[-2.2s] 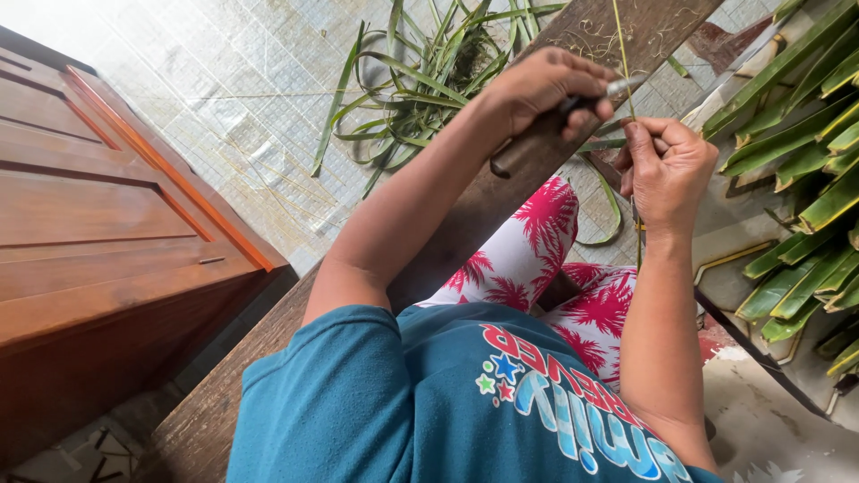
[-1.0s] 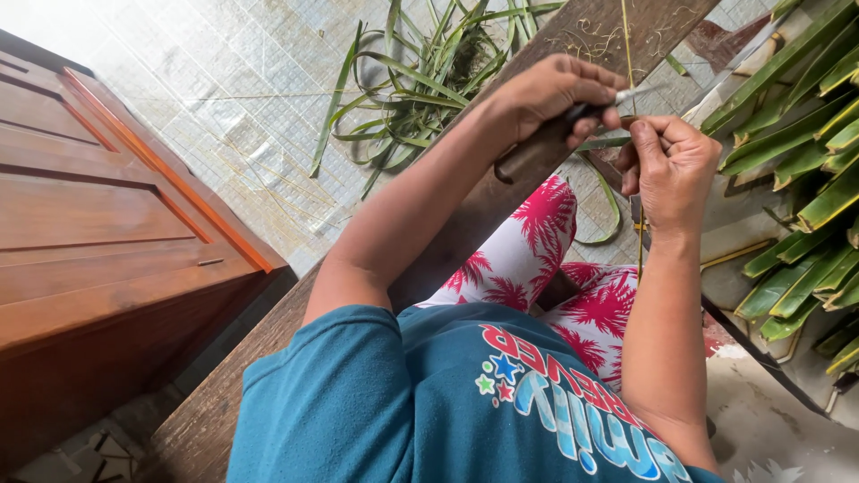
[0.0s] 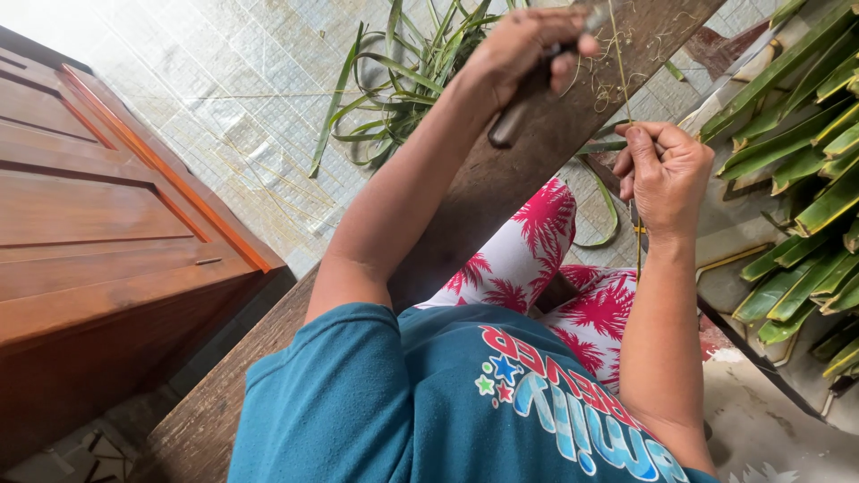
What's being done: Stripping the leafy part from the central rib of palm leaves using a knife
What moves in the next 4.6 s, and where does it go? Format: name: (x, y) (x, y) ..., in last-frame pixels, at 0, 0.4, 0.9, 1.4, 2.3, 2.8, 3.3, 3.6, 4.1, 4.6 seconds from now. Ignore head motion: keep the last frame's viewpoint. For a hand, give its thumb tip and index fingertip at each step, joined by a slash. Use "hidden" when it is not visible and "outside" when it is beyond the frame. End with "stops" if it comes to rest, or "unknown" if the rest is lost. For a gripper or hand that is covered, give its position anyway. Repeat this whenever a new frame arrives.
wooden-handled knife: (548, 64) (578, 128) (562, 85) (579, 127) (564, 99) (574, 120) (550, 72) (580, 129) (561, 92) (584, 129)
left hand: (580, 19)/(592, 25) (611, 111)/(625, 113) (598, 60)/(611, 55) (610, 111)/(629, 107) (603, 75)/(618, 70) (610, 103)/(613, 108) (587, 40)/(601, 36) (614, 112)/(624, 110) (600, 70)/(608, 73) (618, 111)/(627, 109)

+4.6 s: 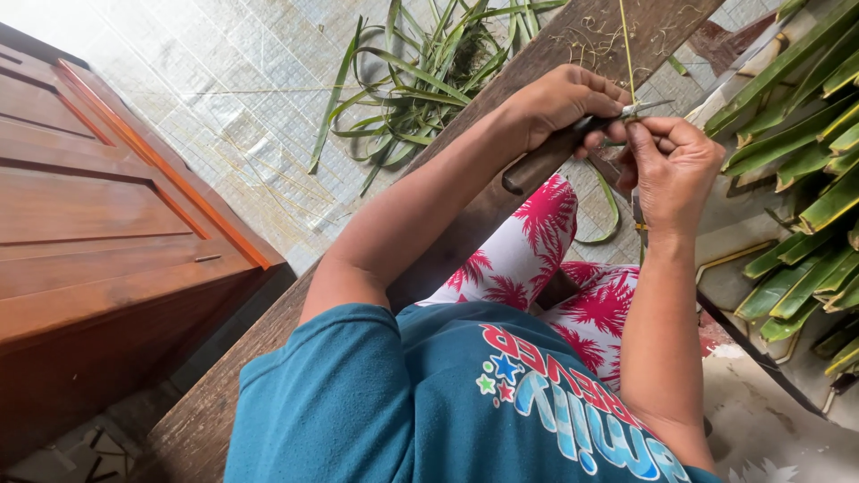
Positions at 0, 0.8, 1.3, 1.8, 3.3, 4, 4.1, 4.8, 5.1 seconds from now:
wooden-handled knife: (584, 127) (547, 62) (578, 125) (552, 73) (579, 128) (562, 81) (561, 79) (572, 126) (567, 113)
left hand: (618, 109)/(628, 107) (583, 16)/(590, 26) (611, 108)/(619, 105) (587, 41)/(599, 38) (614, 114)/(613, 118) (594, 58)/(601, 59) (592, 53)/(602, 52) (606, 110)/(610, 110) (602, 98)/(599, 101)

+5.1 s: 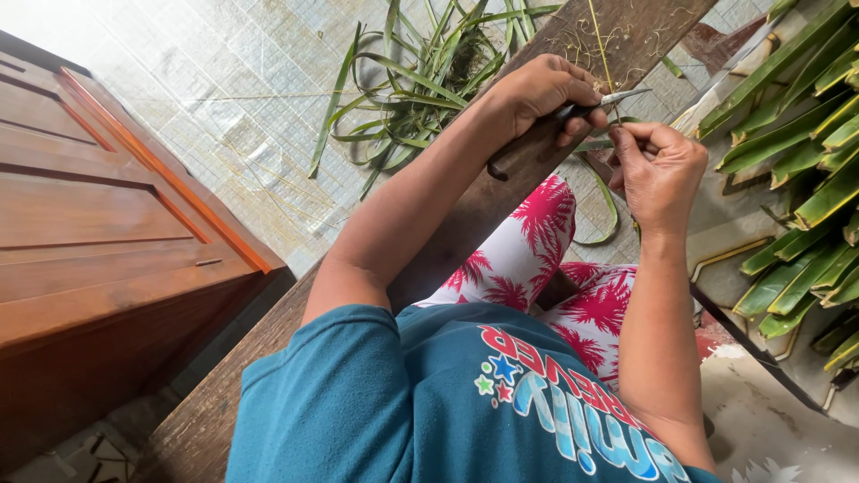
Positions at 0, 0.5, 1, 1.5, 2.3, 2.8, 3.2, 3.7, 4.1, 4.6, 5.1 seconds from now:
wooden-handled knife: (564, 114) (541, 68) (573, 128) (558, 97) (568, 127) (573, 127) (562, 98) (570, 123) (569, 124) (546, 79) (572, 130)
left hand: (598, 99)/(595, 102) (572, 38)/(585, 35) (604, 114)/(616, 110) (591, 75)/(602, 73) (603, 114)/(613, 108) (607, 112)/(617, 111) (599, 77)/(606, 78) (603, 107)/(612, 101) (605, 108)/(612, 112) (580, 49)/(593, 48) (606, 114)/(620, 114)

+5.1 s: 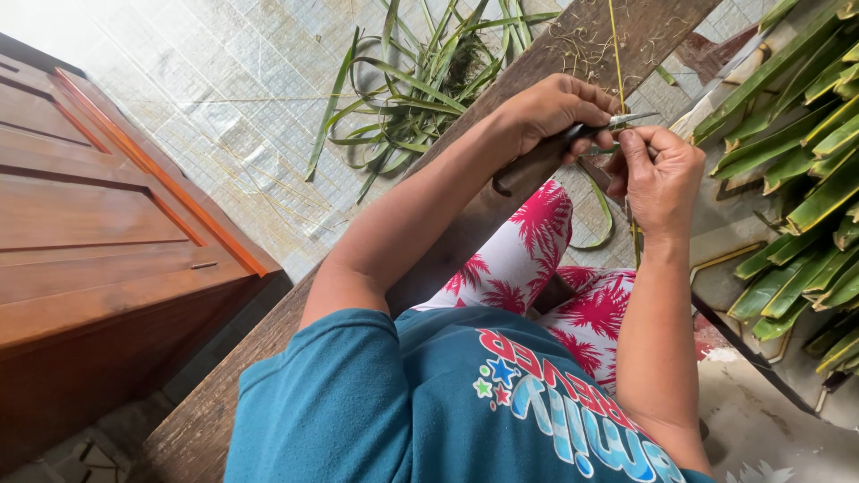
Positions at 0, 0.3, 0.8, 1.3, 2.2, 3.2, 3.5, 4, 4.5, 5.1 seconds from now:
wooden-handled knife: (572, 134) (570, 131) (560, 100) (563, 120) (545, 68) (542, 61) (572, 134) (554, 95) (574, 138) (541, 59)
left hand: (606, 119)/(619, 119) (603, 116)/(614, 117) (594, 79)/(606, 76) (598, 104)/(614, 96) (573, 35)/(586, 19) (569, 27)/(581, 14) (605, 121)/(624, 115) (587, 73)/(604, 66) (608, 122)/(614, 125) (567, 24)/(578, 16)

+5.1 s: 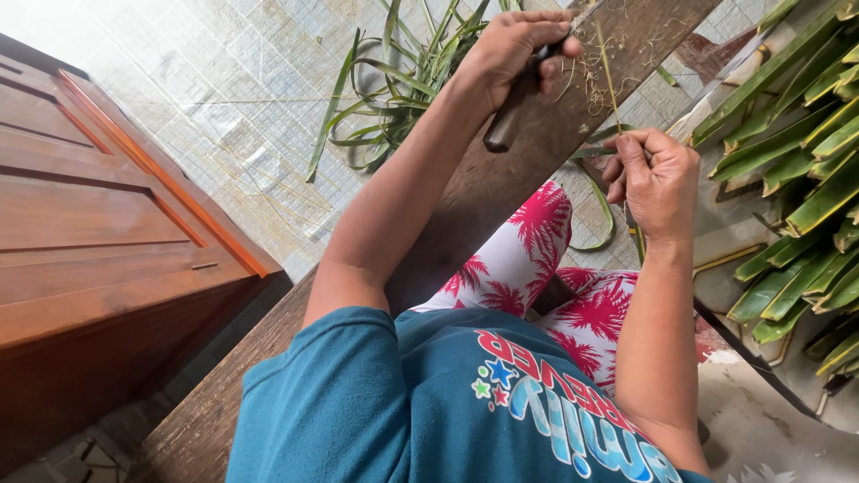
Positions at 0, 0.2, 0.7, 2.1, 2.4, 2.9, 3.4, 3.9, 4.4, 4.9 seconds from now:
wooden-handled knife: (538, 59) (561, 120) (555, 103) (541, 90) (570, 138) (551, 96) (562, 127) (546, 73) (567, 133) (552, 77)
left hand: (564, 24)/(575, 16) (601, 103)/(613, 94) (592, 83)/(601, 81) (578, 56)/(594, 45) (603, 119)/(620, 116) (584, 72)/(597, 66) (601, 111)/(613, 110) (574, 42)/(587, 33) (604, 118)/(624, 110) (579, 38)/(594, 26)

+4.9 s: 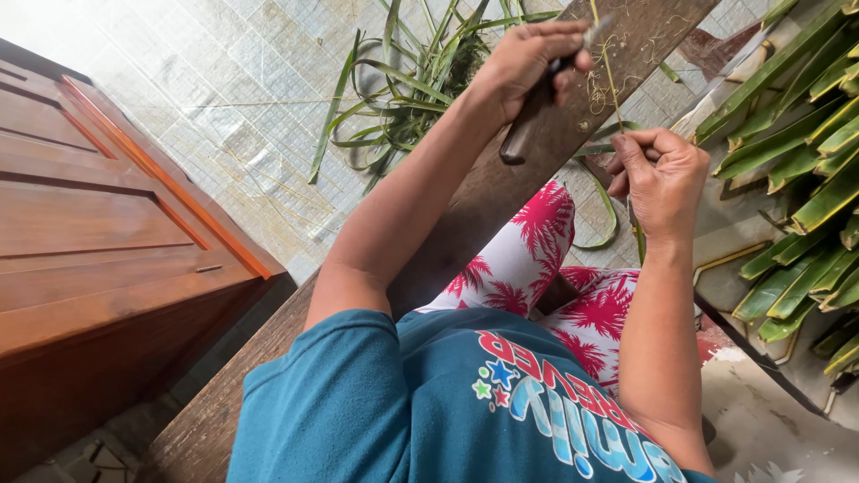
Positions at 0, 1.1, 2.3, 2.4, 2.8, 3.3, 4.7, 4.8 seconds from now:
wooden-handled knife: (550, 75) (573, 140) (568, 140) (568, 139) (554, 106) (544, 102) (542, 82) (542, 90)
left hand: (577, 36)/(592, 22) (608, 125)/(614, 126) (603, 126)/(611, 128) (604, 124)/(609, 126) (590, 85)/(597, 82) (582, 73)/(595, 69) (565, 45)/(576, 38) (568, 56)/(577, 49)

